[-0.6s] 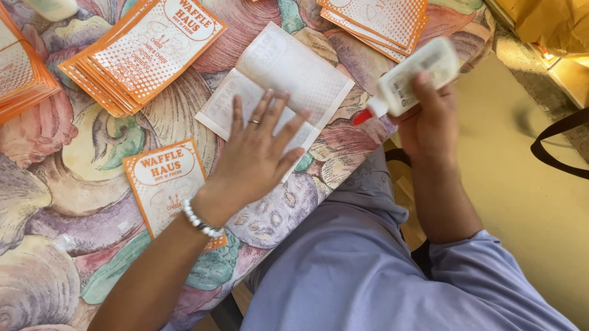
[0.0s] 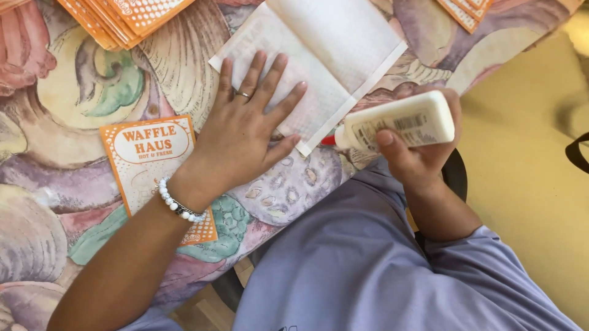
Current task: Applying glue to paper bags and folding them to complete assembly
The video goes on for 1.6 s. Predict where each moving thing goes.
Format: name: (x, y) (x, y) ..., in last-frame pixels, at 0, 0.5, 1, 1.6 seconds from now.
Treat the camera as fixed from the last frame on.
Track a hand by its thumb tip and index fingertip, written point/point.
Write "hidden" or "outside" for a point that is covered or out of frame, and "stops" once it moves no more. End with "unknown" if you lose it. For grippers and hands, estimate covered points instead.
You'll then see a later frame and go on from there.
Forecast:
white glue bottle with red tip: (398, 123) (374, 137) (379, 128) (414, 109)
right hand: (383, 136)/(415, 103) (354, 135)/(401, 111) (360, 125)/(400, 109) (396, 108)/(452, 92)

